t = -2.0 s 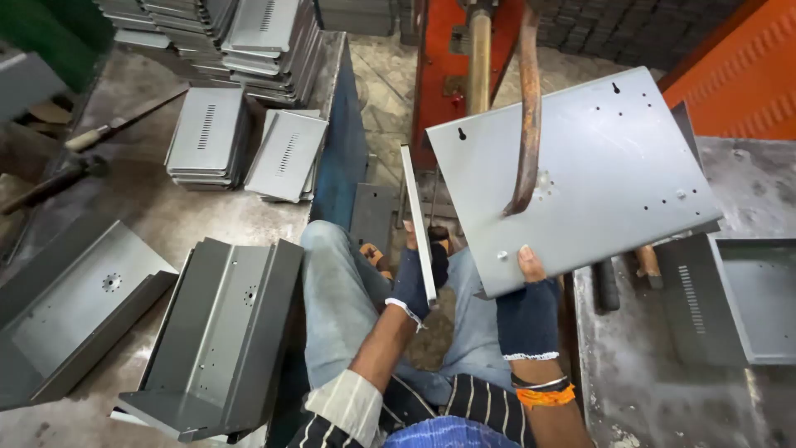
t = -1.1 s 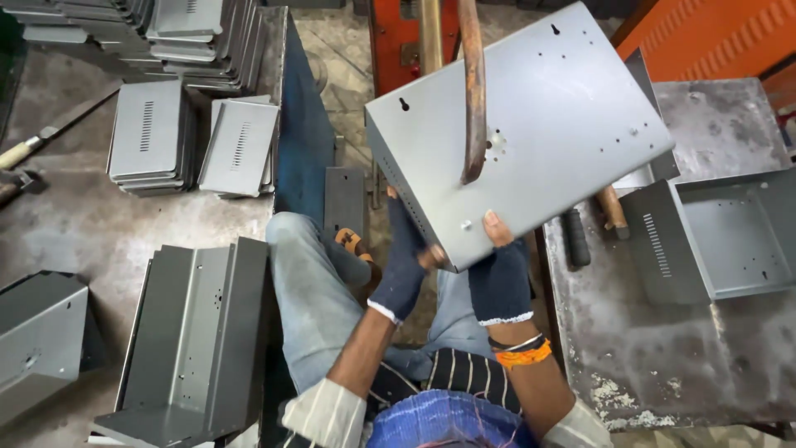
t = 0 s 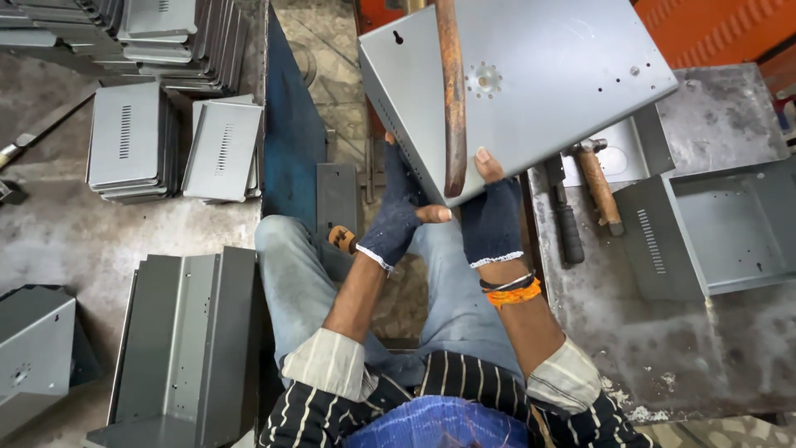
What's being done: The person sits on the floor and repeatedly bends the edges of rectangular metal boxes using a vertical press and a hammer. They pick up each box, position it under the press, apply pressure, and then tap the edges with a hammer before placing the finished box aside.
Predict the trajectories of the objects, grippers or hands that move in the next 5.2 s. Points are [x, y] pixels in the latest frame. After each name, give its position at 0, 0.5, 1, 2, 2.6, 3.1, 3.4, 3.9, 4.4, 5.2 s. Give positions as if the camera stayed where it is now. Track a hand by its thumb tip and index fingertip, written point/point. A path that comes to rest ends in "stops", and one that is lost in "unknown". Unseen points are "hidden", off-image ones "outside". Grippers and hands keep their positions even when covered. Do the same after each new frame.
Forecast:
grey folded sheet-metal box body: [512, 90] [517, 84] [498, 136] [506, 114] [506, 100] [512, 101] [515, 102] [480, 97] [447, 96] [437, 88]
small vented metal end panel: [398, 134] [398, 136] [458, 238] [485, 216] [489, 212] [511, 209] [517, 214] [463, 214] [429, 216] [414, 202]
left hand: [451, 216]/[388, 134] [459, 215]/[386, 138] [372, 191]/[380, 150] [399, 190]/[408, 171] [397, 190]/[403, 171] [441, 208]/[424, 165] [433, 223]/[421, 172] [381, 197]/[380, 172] [336, 196]/[356, 203] [322, 180]/[337, 188]
right hand: [485, 160]/[476, 148] [495, 159]/[481, 153] [550, 196]/[542, 182] [578, 165]/[555, 154] [577, 160]/[555, 151] [595, 140]/[575, 119] [597, 143]/[568, 140] [560, 157]/[547, 155] [521, 158]/[492, 141] [506, 163]/[489, 153]

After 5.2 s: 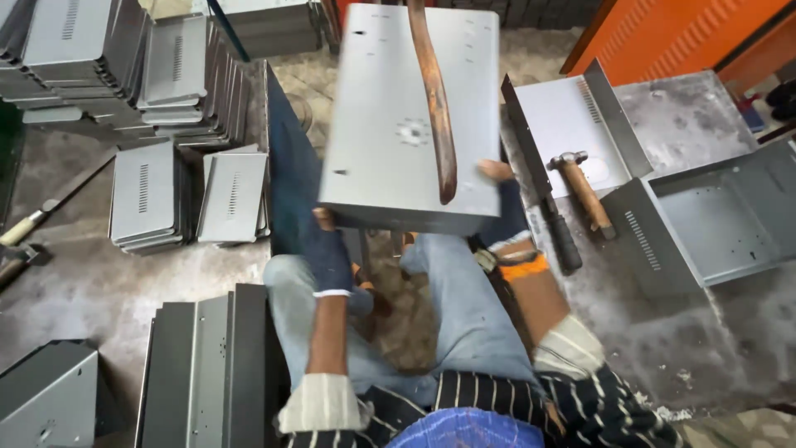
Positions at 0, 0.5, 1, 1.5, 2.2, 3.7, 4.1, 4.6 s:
grey folded sheet-metal box body: [413, 118] [460, 196] [511, 170] [532, 165] [534, 170] [530, 172] [498, 254] [366, 262]
small vented metal end panel: [404, 220] [403, 237] [417, 214] [422, 220] [423, 228] [418, 219] [388, 271] [461, 279]
left hand: [319, 209]/[333, 216] [396, 184]/[347, 170] [429, 209]/[400, 151] [428, 224]/[411, 169] [428, 225]/[403, 167] [378, 179]/[418, 167] [316, 234]/[349, 218] [387, 217]/[367, 246]
right hand: [482, 176]/[466, 169] [502, 185]/[533, 152] [458, 146]/[477, 161] [464, 152]/[487, 167] [463, 157]/[487, 173] [464, 154]/[485, 171] [469, 209]/[487, 227] [530, 228]/[507, 211]

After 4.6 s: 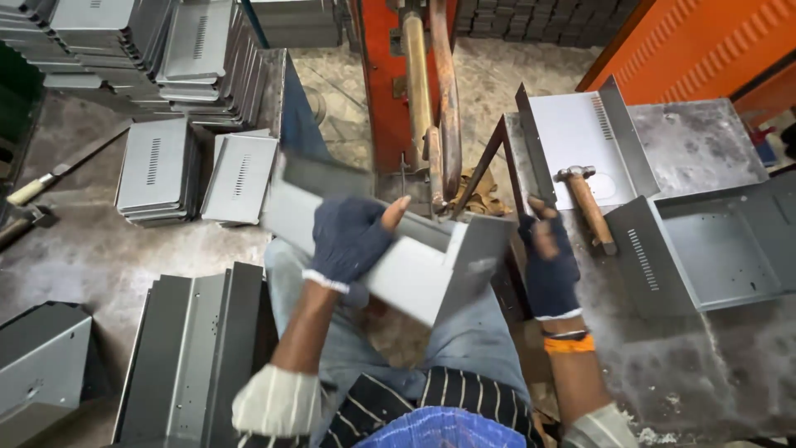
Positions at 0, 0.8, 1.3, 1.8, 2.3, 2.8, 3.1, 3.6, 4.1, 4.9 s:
grey folded sheet-metal box body: [379, 243] [348, 140] [344, 137] [350, 140] [346, 137] [351, 146] [350, 153] [375, 224] [400, 255] [418, 260]
small vented metal end panel: [473, 268] [469, 186] [465, 189] [469, 188] [472, 172] [472, 186] [469, 189] [484, 240] [490, 230] [498, 233]
wooden-handled ball-peen hammer: [590, 209] [590, 209] [590, 209] [590, 209] [590, 209] [590, 209] [590, 209] [592, 198] [597, 217] [555, 275]
left hand: [404, 199]/[382, 227] [404, 141]/[390, 145] [408, 144]/[397, 144] [414, 138]/[403, 135] [421, 131]/[407, 127] [418, 135]/[407, 131] [415, 149]/[405, 147] [419, 197]/[402, 208] [424, 208]/[411, 223] [434, 215]/[423, 228]
right hand: [546, 223]/[523, 206] [450, 212]/[472, 159] [448, 212]/[469, 164] [468, 187]/[476, 151] [508, 147]/[471, 134] [511, 156]/[478, 153] [513, 166]/[476, 158] [562, 201]/[595, 189] [582, 231]/[580, 238] [539, 247]/[533, 245]

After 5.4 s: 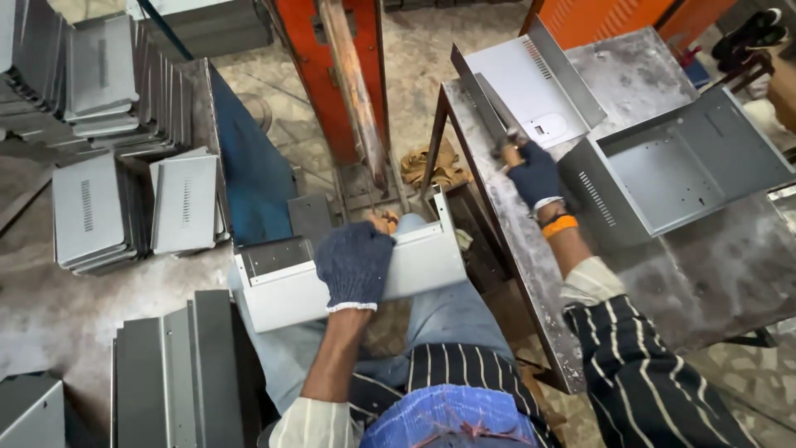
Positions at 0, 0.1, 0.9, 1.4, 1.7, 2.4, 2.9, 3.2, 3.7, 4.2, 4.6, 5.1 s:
grey folded sheet-metal box body: [351, 271] [351, 269] [395, 262] [535, 261] [682, 138] [651, 172] stops
small vented metal end panel: [448, 227] [448, 228] [514, 223] [707, 242] outside [619, 95] stops
wooden-handled ball-peen hammer: [522, 162] [539, 141] [519, 139] [509, 160] stops
grey folded sheet-metal box body: [177, 373] [177, 373] [177, 373] [177, 373] [177, 373] [177, 373] [177, 373] [150, 394] outside [504, 132] [439, 151] [435, 141]
left hand: [381, 220]/[374, 239] [382, 222]/[375, 242] [427, 223]/[416, 243] [609, 217]/[580, 243] [688, 254]/[708, 222] [500, 224]/[518, 200] [191, 318]/[133, 321] [206, 360]/[185, 376] [197, 283]/[122, 270] [452, 236]/[442, 223] [411, 231]/[412, 224] [215, 192]/[176, 174]
right hand: [507, 162]/[516, 141] [526, 139]/[540, 116] [503, 147]/[504, 118] [669, 161]/[653, 174] outside [543, 192]/[547, 196] [266, 308]/[250, 282] [257, 341]/[227, 312] [241, 317]/[228, 221] [456, 244]/[459, 220] [435, 223]/[435, 200] [434, 219]/[436, 206]

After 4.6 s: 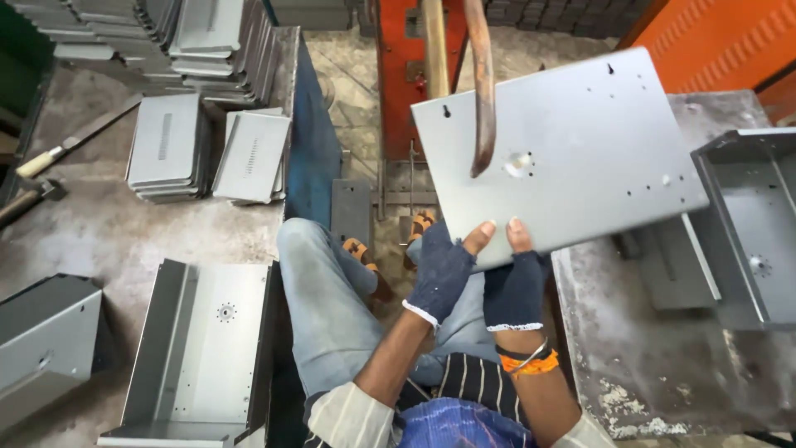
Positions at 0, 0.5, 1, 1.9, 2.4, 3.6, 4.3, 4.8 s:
grey folded sheet-metal box body: [553, 156] [542, 153] [536, 154] [535, 157] [535, 152] [548, 89] [547, 114] [525, 124]
small vented metal end panel: [252, 156] [257, 141] [309, 134] [413, 203] [418, 201] [428, 129] [432, 184] [493, 226]
left hand: [490, 229]/[487, 223] [294, 148]/[266, 121] [289, 155]/[291, 155] [397, 199]/[428, 214] [422, 224]/[424, 203] [470, 207]/[428, 135] [460, 227]/[418, 175] [420, 185]/[423, 153]
right hand: [516, 227]/[516, 206] [510, 224]/[511, 213] [504, 225]/[501, 216] [508, 237]/[498, 225] [507, 228]/[501, 212] [517, 158]/[507, 157] [521, 195]/[526, 175] [585, 173]/[561, 156]

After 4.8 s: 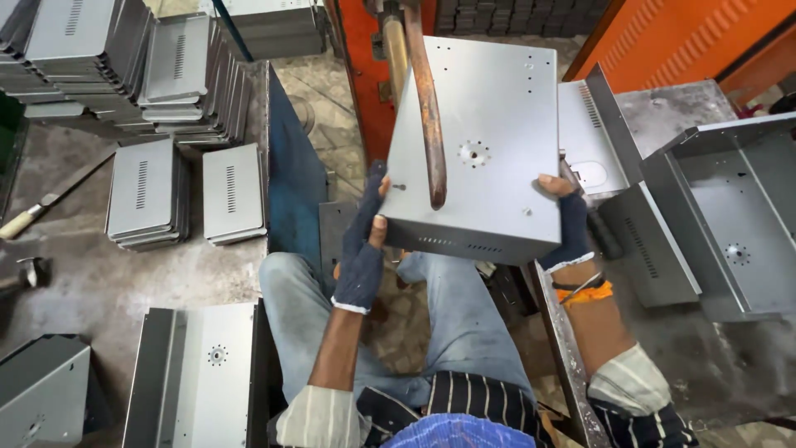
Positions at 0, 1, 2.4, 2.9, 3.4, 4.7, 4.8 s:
grey folded sheet-metal box body: [475, 143] [490, 120] [484, 116] [442, 123] [415, 123] [480, 164] [493, 164]
small vented metal end panel: [463, 243] [485, 226] [482, 222] [434, 226] [406, 229] [415, 232] [419, 238]
left hand: [383, 214]/[384, 181] [404, 207]/[410, 191] [402, 222]/[388, 194] [353, 213]/[352, 190] [320, 218]/[338, 222] [373, 199]/[382, 183] [380, 200]/[381, 188]
right hand: [544, 179]/[521, 165] [562, 167]/[541, 167] [550, 151]/[521, 150] [522, 166]/[510, 156] [481, 165]/[455, 149] [486, 210]/[473, 202] [494, 209]/[480, 198]

